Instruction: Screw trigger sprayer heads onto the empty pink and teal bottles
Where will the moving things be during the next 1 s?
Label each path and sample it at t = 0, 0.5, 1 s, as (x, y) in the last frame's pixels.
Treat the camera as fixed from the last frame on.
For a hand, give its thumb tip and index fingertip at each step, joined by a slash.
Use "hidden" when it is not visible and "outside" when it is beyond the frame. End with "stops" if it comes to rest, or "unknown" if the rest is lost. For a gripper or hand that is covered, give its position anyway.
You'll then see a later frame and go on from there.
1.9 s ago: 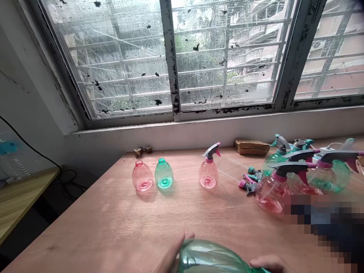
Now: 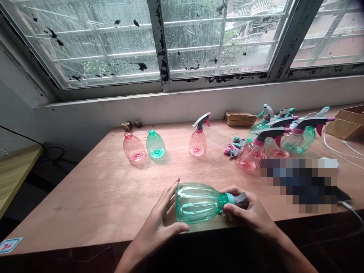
left hand: (188, 228)/(180, 182) (187, 225)/(177, 183) (184, 220)/(175, 182)

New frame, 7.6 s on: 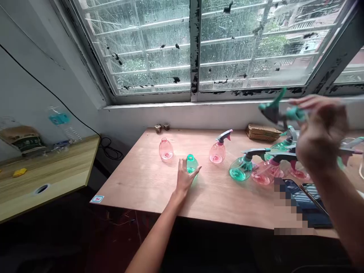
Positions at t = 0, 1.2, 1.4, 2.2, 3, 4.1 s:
translucent teal bottle: (192, 165) (203, 230) (202, 237) (205, 242) (211, 189) (214, 186)
teal and gray trigger sprayer head: (279, 113) (260, 222) (257, 245) (244, 231) (248, 185) (249, 189)
left hand: (200, 167)/(191, 156) (192, 233)/(205, 218) (196, 244)/(204, 222) (208, 259)/(191, 219) (210, 198)/(199, 174) (212, 199)/(198, 171)

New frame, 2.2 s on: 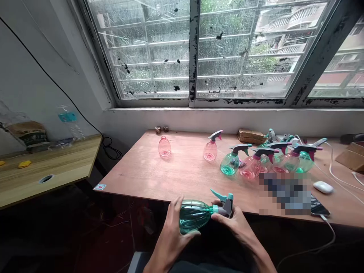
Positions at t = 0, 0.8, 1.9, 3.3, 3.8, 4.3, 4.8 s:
translucent teal bottle: (195, 215) (202, 176) stops
teal and gray trigger sprayer head: (226, 206) (232, 173) (234, 177) stops
left hand: (196, 231)/(184, 196) (201, 181)/(192, 164) stops
right hand: (213, 215)/(212, 204) (219, 174)/(220, 174) (221, 176)/(222, 179) stops

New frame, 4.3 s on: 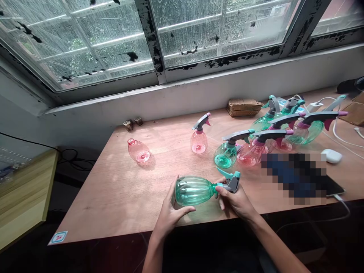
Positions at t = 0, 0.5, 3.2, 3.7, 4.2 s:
translucent teal bottle: (194, 191) (194, 190) (197, 199) (194, 208) (193, 209)
teal and gray trigger sprayer head: (232, 184) (234, 184) (243, 200) (240, 209) (240, 209)
left hand: (193, 204)/(176, 175) (192, 204)/(177, 176) (175, 195)/(186, 186) (174, 195)/(182, 185) (169, 200)/(180, 186)
right hand: (216, 187)/(218, 186) (217, 186)/(219, 185) (219, 200)/(219, 197) (216, 214)/(218, 207) (217, 214)/(217, 205)

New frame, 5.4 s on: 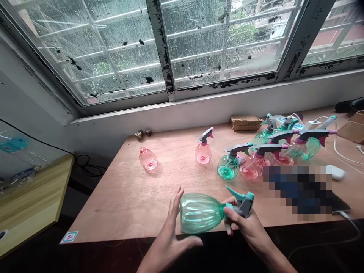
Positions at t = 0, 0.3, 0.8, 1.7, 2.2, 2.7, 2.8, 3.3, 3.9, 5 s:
translucent teal bottle: (201, 213) (199, 214) (194, 217) (199, 211) (200, 218) (198, 216) (197, 210) (196, 220) (196, 216) (198, 222)
teal and gray trigger sprayer head: (243, 206) (243, 213) (239, 218) (246, 213) (246, 214) (236, 208) (241, 219) (241, 224) (241, 223) (244, 220)
left hand: (199, 237)/(181, 191) (189, 213)/(183, 190) (184, 211)/(185, 191) (180, 221)/(183, 186) (187, 238)/(183, 194) (171, 216)/(178, 192) (170, 208)/(182, 197) (174, 208)/(182, 193) (182, 212)/(183, 199) (187, 216)/(187, 193)
right hand: (224, 206)/(223, 207) (222, 216)/(220, 209) (216, 223)/(218, 216) (223, 215)/(223, 210) (224, 218)/(226, 212) (219, 214)/(220, 215) (219, 224)/(219, 214) (218, 227)/(220, 218) (219, 228)/(221, 218) (221, 221)/(222, 218)

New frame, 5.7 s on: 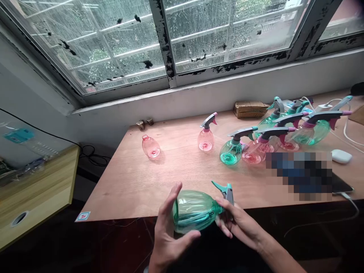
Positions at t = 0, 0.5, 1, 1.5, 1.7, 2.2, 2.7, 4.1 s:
translucent teal bottle: (195, 212) (194, 210) (203, 212) (237, 193) (258, 177) (253, 168) (251, 172) (251, 172)
teal and gray trigger sprayer head: (227, 195) (233, 199) (244, 210) (262, 185) (278, 169) (268, 149) stops
translucent pink bottle without sprayer: (151, 147) (151, 147) (151, 147) (151, 147) (151, 147) (160, 142) (177, 147) (178, 147)
left hand: (195, 235)/(173, 195) (189, 217)/(179, 193) (192, 196)/(198, 193) (206, 194)/(212, 185) (172, 173)/(169, 160) (167, 142)/(160, 135) (183, 149)/(179, 139) (184, 152)/(177, 139)
right hand: (215, 199)/(216, 211) (218, 195)/(218, 209) (228, 202)/(230, 211) (250, 190)/(253, 185) (266, 174)/(271, 172) (260, 159)/(269, 156) (244, 117)/(256, 115) (228, 126)/(233, 126)

